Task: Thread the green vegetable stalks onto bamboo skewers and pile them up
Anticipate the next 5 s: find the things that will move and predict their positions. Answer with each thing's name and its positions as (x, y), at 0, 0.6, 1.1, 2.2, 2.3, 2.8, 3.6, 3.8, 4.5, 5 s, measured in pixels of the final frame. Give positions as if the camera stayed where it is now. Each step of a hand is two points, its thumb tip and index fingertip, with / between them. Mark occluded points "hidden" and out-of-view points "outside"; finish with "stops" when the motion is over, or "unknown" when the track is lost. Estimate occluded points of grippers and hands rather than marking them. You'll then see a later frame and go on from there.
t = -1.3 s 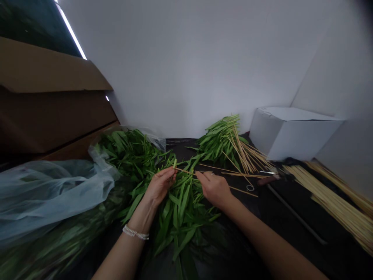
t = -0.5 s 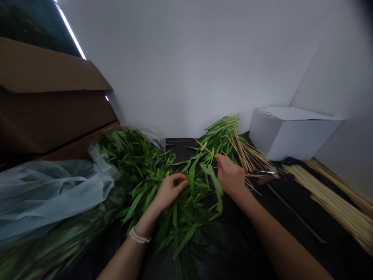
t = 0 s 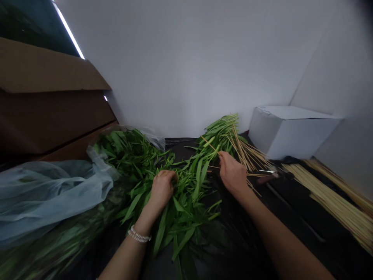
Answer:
bamboo skewer with green stalks: (228, 165) (226, 164) (226, 164) (210, 177) (210, 177) (210, 176) (209, 178) stops
leafy green stalk: (196, 162) (194, 162) (194, 162) (181, 192) stops
leafy green stalk: hidden hidden (174, 199) (171, 189) (171, 189) (172, 189) (175, 194) (173, 191) stops
left hand: (168, 183)/(178, 180) (181, 183)/(182, 185) (183, 187)/(183, 185) (168, 166)/(168, 162) (168, 166)/(168, 163) (170, 167)/(169, 164) (177, 170)/(175, 168) (174, 169)/(173, 166) (170, 167)/(168, 164) (173, 169)/(171, 166)
right hand: (221, 158)/(218, 154) (220, 159)/(216, 155) (219, 159)/(216, 156) (205, 176)/(196, 170) (205, 177)/(196, 170) (205, 177)/(196, 170) (203, 178)/(194, 172) stops

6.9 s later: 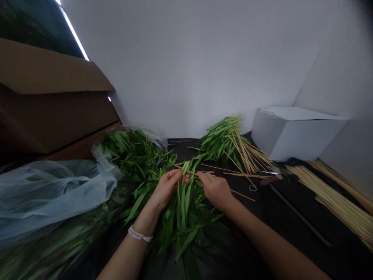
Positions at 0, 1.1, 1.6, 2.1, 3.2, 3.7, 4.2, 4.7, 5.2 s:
bamboo skewer with green stalks: (211, 181) (232, 160) (232, 160) (214, 172) (213, 179) (214, 180) (214, 180) (213, 182) (212, 184)
leafy green stalk: (181, 195) (203, 161) (203, 160) (185, 186) (183, 194) (183, 194) (184, 194) hidden hidden
left hand: (182, 171)/(186, 173) (181, 185)/(185, 184) (181, 172)/(182, 171) (173, 166)/(172, 165) (174, 167)/(174, 165) (175, 167)/(175, 166) (177, 168)/(177, 167) (179, 170)/(179, 169) (179, 170)/(180, 170)
right hand: (205, 179)/(198, 173) (227, 158)/(224, 156) (227, 157)/(223, 156) (210, 173)/(202, 168) (207, 180)/(198, 173) (207, 180)/(198, 172) (206, 180)/(198, 173) stops

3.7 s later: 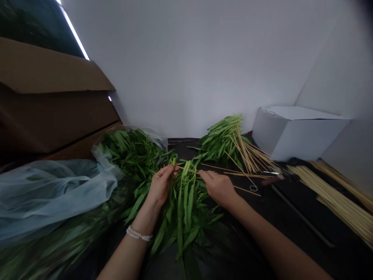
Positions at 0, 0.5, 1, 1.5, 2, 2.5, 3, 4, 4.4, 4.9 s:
bamboo skewer with green stalks: (214, 180) (215, 180) (214, 182) (213, 183) (212, 182) (222, 168) (221, 169) (219, 171) (220, 170) (214, 177)
leafy green stalk: (173, 194) (174, 194) (176, 197) (177, 198) (181, 196) (189, 179) (188, 181) (188, 181) (188, 181) (184, 191)
thick leafy green stalk: hidden hidden hidden hidden hidden hidden hidden (164, 201) (163, 190) (172, 191)
left hand: (175, 167)/(176, 165) (178, 168)/(177, 167) (179, 170)/(180, 169) (180, 170)/(180, 170) (181, 171)/(182, 171) (169, 167)/(168, 166) (166, 176)/(167, 177) (173, 178)/(170, 179) (164, 167)/(164, 161) (173, 168)/(173, 162)
right hand: (207, 180)/(199, 172) (207, 180)/(199, 173) (206, 182)/(198, 174) (206, 183)/(197, 175) (206, 182)/(198, 175) (217, 167)/(212, 161) (216, 168)/(210, 163) (213, 169)/(209, 164) (213, 169)/(208, 164) (209, 176)/(202, 170)

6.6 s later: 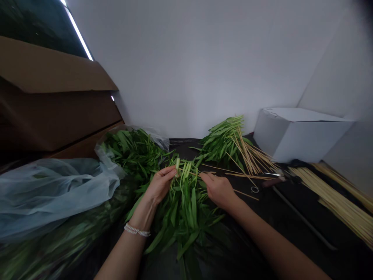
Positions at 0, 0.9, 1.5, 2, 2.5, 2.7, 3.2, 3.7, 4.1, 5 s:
bamboo skewer with green stalks: (213, 182) (213, 181) (211, 185) (211, 187) (206, 177) (197, 166) (215, 149) (242, 140) (244, 145) (245, 146)
thick leafy green stalk: (175, 194) (180, 196) (178, 199) (177, 202) (175, 196) (166, 189) (178, 150) (223, 127) (225, 130) hidden
left hand: (178, 171)/(177, 167) (185, 175)/(183, 173) (191, 182)/(189, 169) (190, 182)/(187, 179) (181, 172)/(179, 171) (171, 165)/(169, 164) (182, 174)/(178, 170) (182, 173)/(181, 173) stops
right hand: (209, 183)/(199, 176) (206, 181)/(198, 175) (200, 184)/(195, 178) (200, 186)/(194, 182) (204, 179)/(199, 173) (212, 170)/(209, 166) (226, 160)/(222, 157) (252, 155)/(249, 148) (253, 162)/(252, 151) (253, 164)/(251, 151)

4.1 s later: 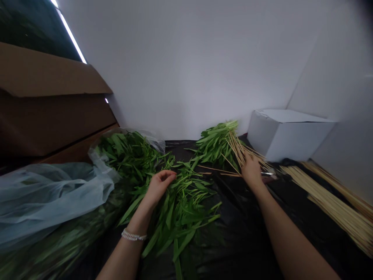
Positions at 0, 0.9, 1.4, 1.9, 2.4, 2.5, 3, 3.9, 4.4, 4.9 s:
bare bamboo skewer: hidden hidden (233, 174) (233, 174) (233, 174) (231, 175) (230, 173) (226, 172) (222, 171) (218, 172)
thin leafy green stalk: hidden hidden hidden hidden hidden hidden hidden (188, 202) (185, 193) (183, 196)
left hand: (177, 175)/(176, 175) (178, 176)/(177, 175) (179, 177)/(178, 176) (178, 177)/(178, 174) (183, 186)/(182, 182) (181, 188)/(182, 182) (175, 178)/(175, 166) (190, 195)/(200, 189) (178, 174)/(177, 164) (180, 175)/(180, 172)
right hand: (246, 162)/(245, 152) (246, 164)/(245, 152) (246, 165)/(245, 153) (227, 166)/(227, 167) (223, 172)/(222, 174) (222, 172)/(222, 175) (223, 171)/(221, 172) (219, 163)/(224, 171) (220, 162)/(225, 170) (217, 163)/(222, 172)

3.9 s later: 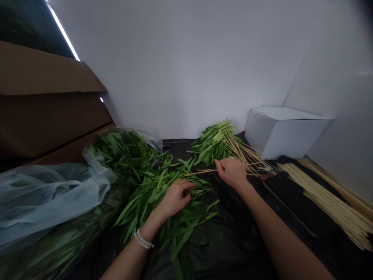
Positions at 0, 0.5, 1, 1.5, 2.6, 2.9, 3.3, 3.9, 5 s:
bare bamboo skewer: (224, 170) (219, 169) (216, 170) (220, 179) (215, 179) (216, 179) stops
thin leafy green stalk: (185, 201) (182, 192) (180, 195) (191, 197) (183, 194) (182, 194) (181, 196) stops
left hand: (188, 193)/(197, 188) (176, 173)/(174, 163) (177, 174)/(177, 171) (185, 178)/(185, 175) (177, 173)/(177, 170) stops
right hand: (216, 161)/(222, 169) (218, 160)/(223, 168) (214, 161)/(220, 170) (196, 178)/(200, 180) (202, 178)/(192, 169) (202, 179)/(191, 171) stops

